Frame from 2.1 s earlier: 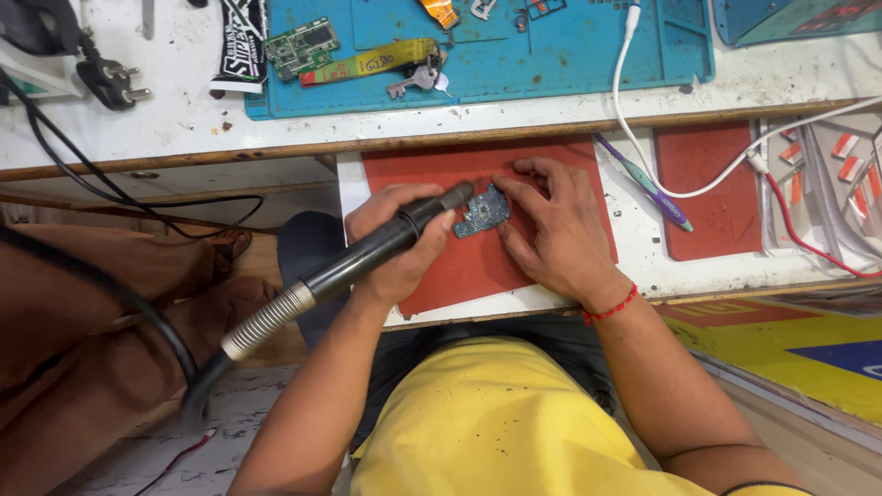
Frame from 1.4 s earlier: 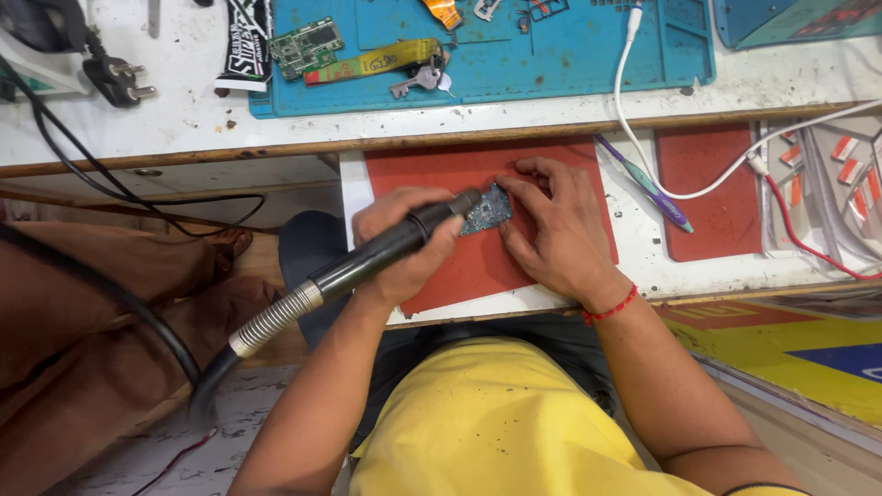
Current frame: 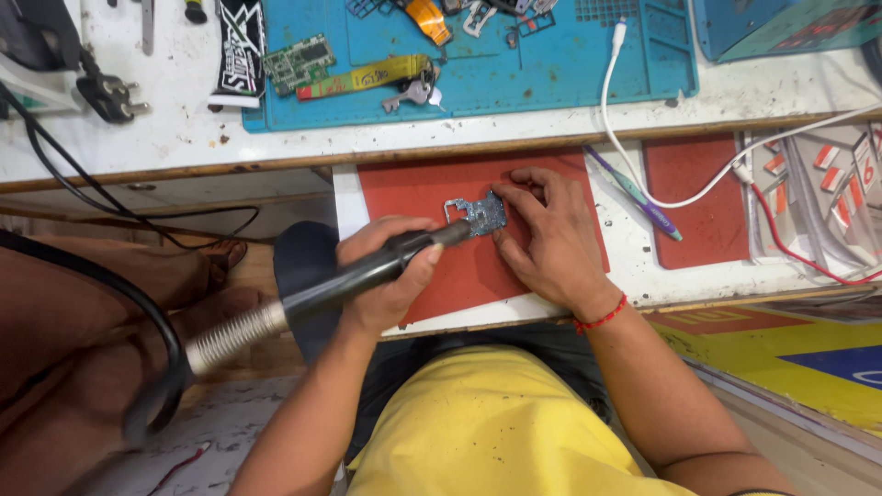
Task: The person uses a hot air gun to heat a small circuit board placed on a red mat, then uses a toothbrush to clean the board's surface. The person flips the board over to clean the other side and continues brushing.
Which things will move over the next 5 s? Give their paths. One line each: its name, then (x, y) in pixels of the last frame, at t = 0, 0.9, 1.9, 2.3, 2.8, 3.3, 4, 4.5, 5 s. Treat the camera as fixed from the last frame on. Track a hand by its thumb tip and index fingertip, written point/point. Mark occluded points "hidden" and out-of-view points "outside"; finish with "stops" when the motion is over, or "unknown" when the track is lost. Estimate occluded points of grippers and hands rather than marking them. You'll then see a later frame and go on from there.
black hot air gun: (335, 288) (338, 292) (343, 305) (346, 301) (348, 300) (340, 295) (341, 295) (346, 302) (339, 296)
right hand: (501, 236)/(498, 187) (502, 237)/(499, 188) (482, 249)/(522, 218) (479, 255)/(495, 185) (486, 251)/(496, 181) (498, 241)/(504, 179) (494, 233)/(500, 189) (492, 235)/(495, 193) (493, 237)/(492, 192)

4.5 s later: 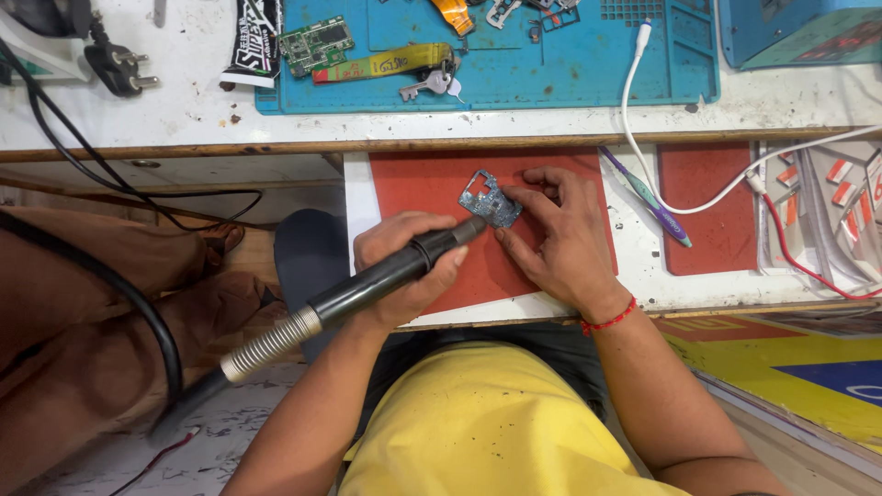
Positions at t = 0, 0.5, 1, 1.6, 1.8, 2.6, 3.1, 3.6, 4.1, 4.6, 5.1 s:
small blue circuit board: (491, 203) (488, 205) (485, 204) (488, 202) (484, 205) (486, 215) (485, 218) (486, 212) (481, 214) (491, 202) (499, 224)
left hand: (463, 253)/(449, 224) (459, 249)/(449, 222) (462, 249)/(452, 221) (463, 252)/(453, 227) (465, 259)/(453, 230) (453, 237)/(439, 212) (451, 234)/(438, 208) (452, 240)/(441, 217) (463, 259)/(455, 228) (453, 241)/(442, 217) (447, 234)/(433, 208)
right hand: (502, 232)/(507, 190) (502, 234)/(503, 189) (502, 235)/(502, 189) (516, 222)/(508, 181) (516, 224)/(501, 188) (503, 238)/(498, 183) (507, 233)/(499, 182) (505, 233)/(503, 185) (507, 236)/(497, 187) (499, 234)/(520, 193) (490, 254)/(511, 180)

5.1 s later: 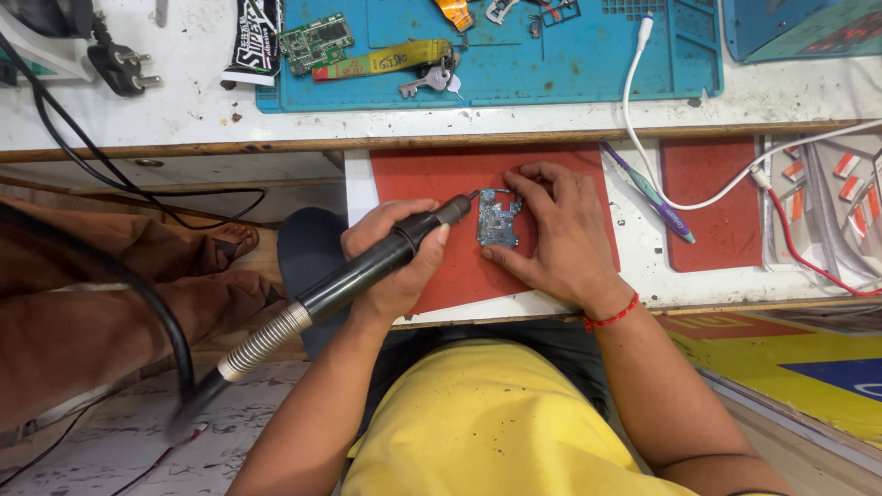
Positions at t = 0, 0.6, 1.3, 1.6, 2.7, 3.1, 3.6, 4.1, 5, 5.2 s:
left hand: (444, 231)/(431, 205) (455, 250)/(448, 224) (455, 243)/(443, 221) (439, 228)/(428, 205) (454, 246)/(444, 226) (453, 252)/(446, 226) (460, 256)/(450, 229) (463, 260)/(453, 232) (457, 245)/(446, 220) (444, 225)/(429, 203)
right hand: (489, 251)/(510, 176) (509, 244)/(507, 175) (509, 242)/(501, 177) (507, 249)/(496, 174) stops

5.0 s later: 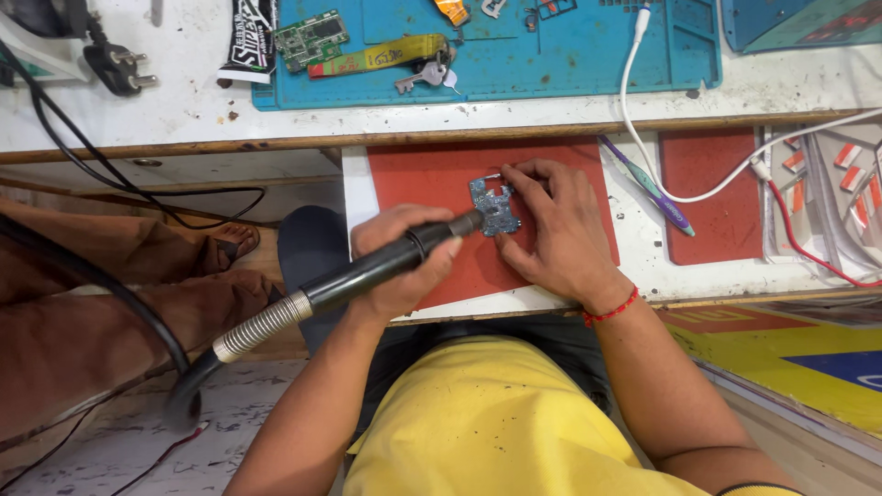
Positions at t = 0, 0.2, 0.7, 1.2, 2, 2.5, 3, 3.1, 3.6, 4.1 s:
left hand: (458, 240)/(447, 216) (445, 221)/(430, 198) (461, 245)/(453, 217) (459, 241)/(449, 212) (450, 226)/(435, 205) (447, 226)/(434, 203) (440, 221)/(426, 199) (459, 247)/(451, 220) (449, 231)/(436, 208) (456, 233)/(440, 207)

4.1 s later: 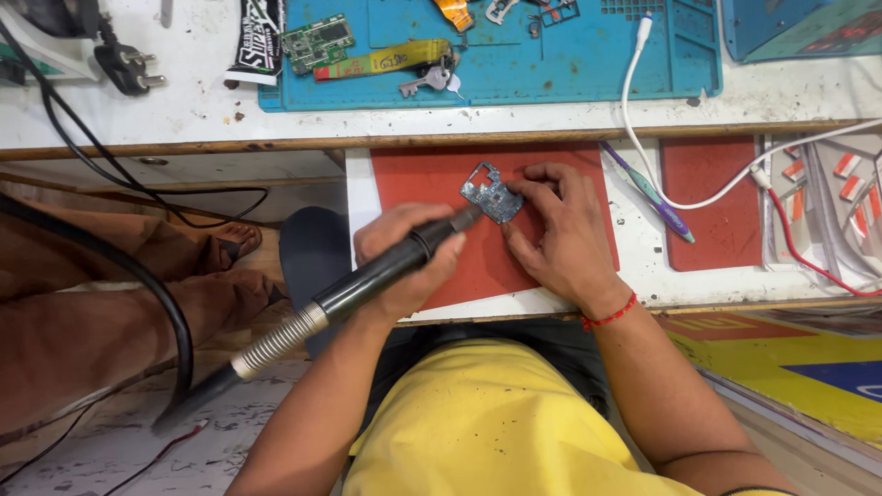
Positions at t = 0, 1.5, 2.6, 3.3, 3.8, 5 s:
small blue circuit board: (492, 196) (493, 198) (491, 209) (487, 207) stops
left hand: (458, 238)/(443, 212) (444, 219)/(430, 198) (447, 227)/(432, 202) (452, 236)/(441, 212) (454, 232)/(442, 202) (463, 243)/(453, 213)

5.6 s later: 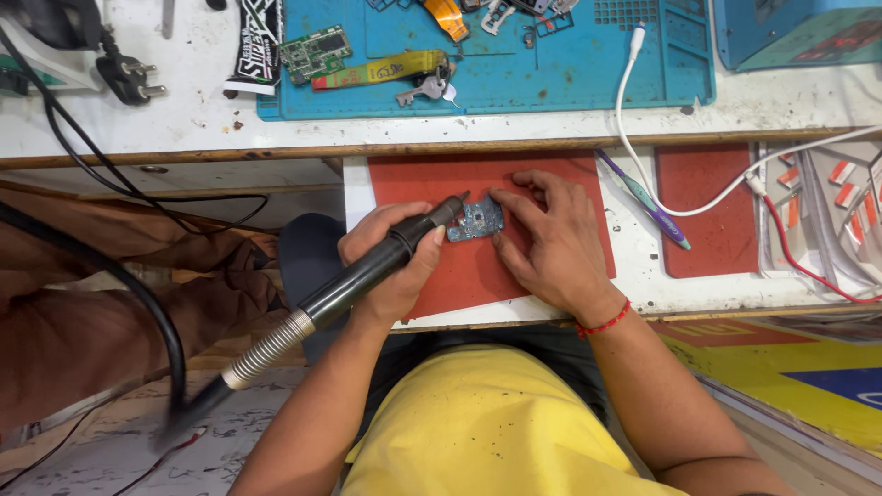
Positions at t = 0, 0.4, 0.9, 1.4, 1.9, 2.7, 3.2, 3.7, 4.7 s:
left hand: (439, 229)/(424, 207) (447, 242)/(432, 218) (447, 243)/(432, 220) (445, 236)/(432, 212) (447, 234)/(432, 212) (453, 246)/(442, 221) (455, 254)/(446, 227) (461, 262)/(451, 233) (462, 252)/(454, 227)

